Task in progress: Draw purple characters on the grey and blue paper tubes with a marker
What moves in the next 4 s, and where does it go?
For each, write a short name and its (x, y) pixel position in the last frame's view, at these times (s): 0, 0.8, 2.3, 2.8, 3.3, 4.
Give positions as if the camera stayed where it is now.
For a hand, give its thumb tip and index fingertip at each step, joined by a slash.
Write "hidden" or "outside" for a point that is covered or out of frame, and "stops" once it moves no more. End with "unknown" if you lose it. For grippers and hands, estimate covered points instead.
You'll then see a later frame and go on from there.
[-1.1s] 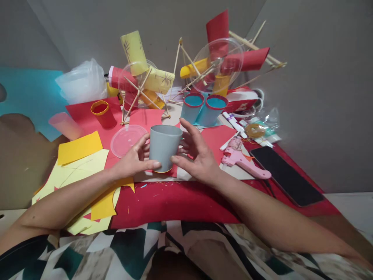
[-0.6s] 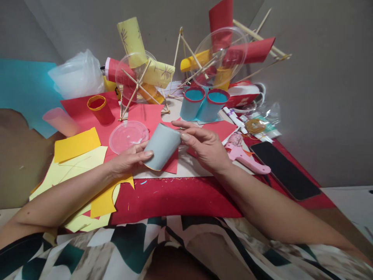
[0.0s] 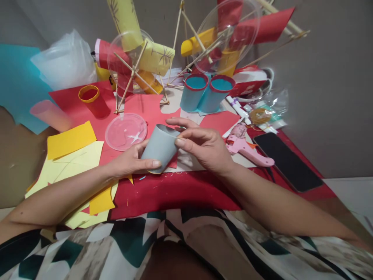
grey paper tube: (160, 149) (160, 150) (156, 148) (154, 149) (166, 166) (163, 160)
joined blue paper tubes with red rims: (207, 93) (207, 93) (196, 100) (190, 100) (115, 111) (46, 134)
left hand: (164, 165)/(165, 145) (165, 172)/(163, 143) (162, 171)/(160, 145) (161, 171)/(160, 148) (168, 194)/(169, 156) (165, 180)/(166, 151)
right hand: (172, 143)/(171, 146) (175, 147)/(172, 153) (206, 103)/(203, 88) (202, 98)/(200, 99) (135, 109)/(139, 104) (75, 129)/(44, 113)

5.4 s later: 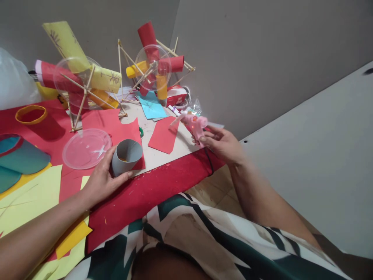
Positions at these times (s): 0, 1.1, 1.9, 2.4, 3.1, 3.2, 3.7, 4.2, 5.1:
grey paper tube: (126, 157) (122, 154) (122, 153) (122, 153) (122, 154) (122, 154) (122, 155) (131, 163) (146, 201)
pink hot glue gun: (196, 125) (195, 122) (205, 118) (215, 116) (208, 96) (206, 92) (202, 100) (200, 108) (200, 108)
white marker: (177, 120) (155, 133) (155, 133) (155, 133) (155, 133) (155, 133) (155, 133) (155, 133) (150, 134)
left hand: (132, 170)/(123, 146) (130, 165)/(119, 141) (128, 164)/(118, 142) (128, 165)/(118, 142) (129, 165)/(118, 142) (130, 166)/(118, 143) (129, 166)/(120, 144) (131, 176)/(127, 148) (136, 207)/(147, 181)
right hand: (197, 138)/(194, 124) (193, 139)/(189, 133) (198, 141)/(199, 128) (214, 130)/(211, 128) (202, 109)/(204, 98) (198, 103)/(201, 96) (196, 102)/(196, 110) (168, 126)/(166, 127) (116, 143)/(110, 124)

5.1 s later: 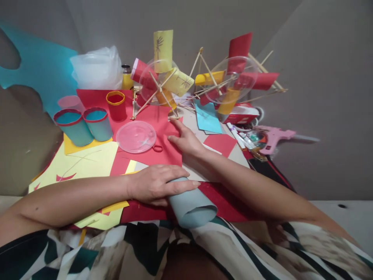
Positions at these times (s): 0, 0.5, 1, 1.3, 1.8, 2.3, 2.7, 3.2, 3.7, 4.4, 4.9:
grey paper tube: (191, 205) (188, 189) (185, 180) (184, 180) (184, 179) (173, 156) (170, 149) (191, 137) (210, 134) stops
white marker: (202, 141) (197, 140) (209, 128) (185, 133) (212, 137) (238, 115) (255, 124) (262, 131) (255, 132) (235, 145) (239, 137)
scissors with green and orange handles: (193, 136) (193, 136) (193, 136) (187, 141) (199, 135) (223, 127) stops
left hand: (177, 205)/(199, 186) (178, 194)/(196, 169) (175, 187)/(195, 162) (174, 184)/(194, 161) (171, 186)/(192, 160) (176, 169)/(177, 145) (178, 161)/(172, 140) (200, 147)/(193, 129) (210, 132)/(198, 122) (240, 156)/(219, 163) (233, 158)/(214, 151)
right hand: (166, 137)/(165, 119) (197, 141)/(197, 136) (208, 136)/(203, 136) (183, 142)/(184, 142) (212, 147)/(215, 147) (226, 116)/(224, 121) (278, 99)/(235, 123) (280, 110)/(240, 137) (274, 112)/(231, 135) (243, 129)/(222, 146) (230, 142)/(225, 140)

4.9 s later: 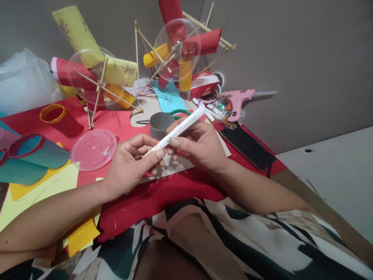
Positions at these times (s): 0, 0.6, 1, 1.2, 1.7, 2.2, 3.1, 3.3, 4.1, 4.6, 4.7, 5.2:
white marker: (176, 132) (176, 132) (177, 133) (177, 133) (173, 137) (179, 158) (171, 172) (172, 175) (174, 173) (180, 168) (181, 169) (177, 172)
left hand: (177, 158)/(162, 153) (180, 159)/(162, 159) (181, 149)/(163, 156) (180, 151)/(162, 158) (176, 158)/(157, 165) (190, 171)/(170, 179) (168, 175)/(168, 193) (169, 173)/(170, 190) (172, 168)/(171, 188) (177, 168)/(179, 183) (181, 171)/(181, 180) (172, 171)/(163, 183)
right hand: (165, 144)/(168, 138) (169, 136)/(163, 142) (168, 147)/(161, 140) (168, 144)/(165, 145) (164, 143)/(162, 150) (186, 114)/(180, 147) (160, 142)/(175, 160) (161, 140)/(172, 160) (163, 135)/(173, 157) (176, 119)/(178, 151) (174, 119)/(177, 150) (164, 126)/(172, 154)

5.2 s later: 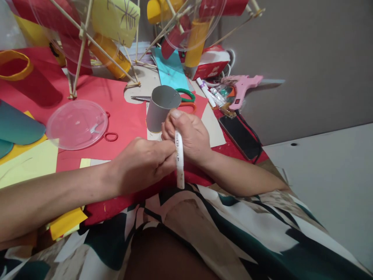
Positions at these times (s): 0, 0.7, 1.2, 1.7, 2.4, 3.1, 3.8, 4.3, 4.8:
white marker: (180, 156) (185, 160) (202, 139) (176, 123) (173, 124) (172, 124) (173, 120) (173, 128) (172, 132)
left hand: (172, 155)/(161, 168) (168, 151)/(160, 165) (174, 162)/(178, 154) (201, 145)/(179, 144) (206, 143)/(177, 155) (205, 136)/(177, 157) (189, 145)/(176, 146) (193, 134)/(172, 150) (188, 144)/(175, 150)
right hand: (176, 94)/(175, 136) (152, 108)/(172, 140) (224, 54)/(193, 114) (179, 102)/(161, 110) (169, 128)/(168, 124) (166, 128)/(166, 123) (176, 110)/(161, 117) (173, 120)/(166, 122) (172, 135)/(168, 133)

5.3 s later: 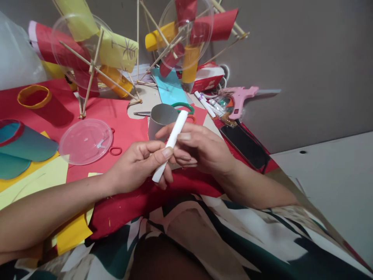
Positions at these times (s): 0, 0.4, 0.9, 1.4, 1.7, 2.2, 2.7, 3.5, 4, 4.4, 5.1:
white marker: (170, 145) (171, 147) (113, 83) (151, 126) (151, 128) (147, 133) (65, 68) (112, 99) (121, 100) (144, 153) (152, 169)
small white marker cap: hidden hidden hidden hidden hidden hidden (165, 163) (163, 153) (172, 142) (187, 130) (180, 143)
left hand: (187, 151)/(172, 167) (190, 159)/(172, 169) (132, 71)/(140, 110) (171, 127)/(161, 131) (172, 133)/(162, 130) (166, 124)/(157, 135) (52, 40)/(63, 63) (105, 69)/(108, 77) (115, 81)/(116, 83) (173, 144)/(158, 150) (184, 165)/(169, 173)
right hand: (173, 137)/(158, 136) (170, 150)/(169, 147) (183, 119)/(176, 126) (174, 132)/(178, 158) (160, 149)/(169, 160) (156, 149)/(154, 161) (156, 165)/(168, 172) (157, 157)/(143, 139) (169, 140)/(161, 138) (190, 115)/(188, 124) (180, 129)/(178, 136)

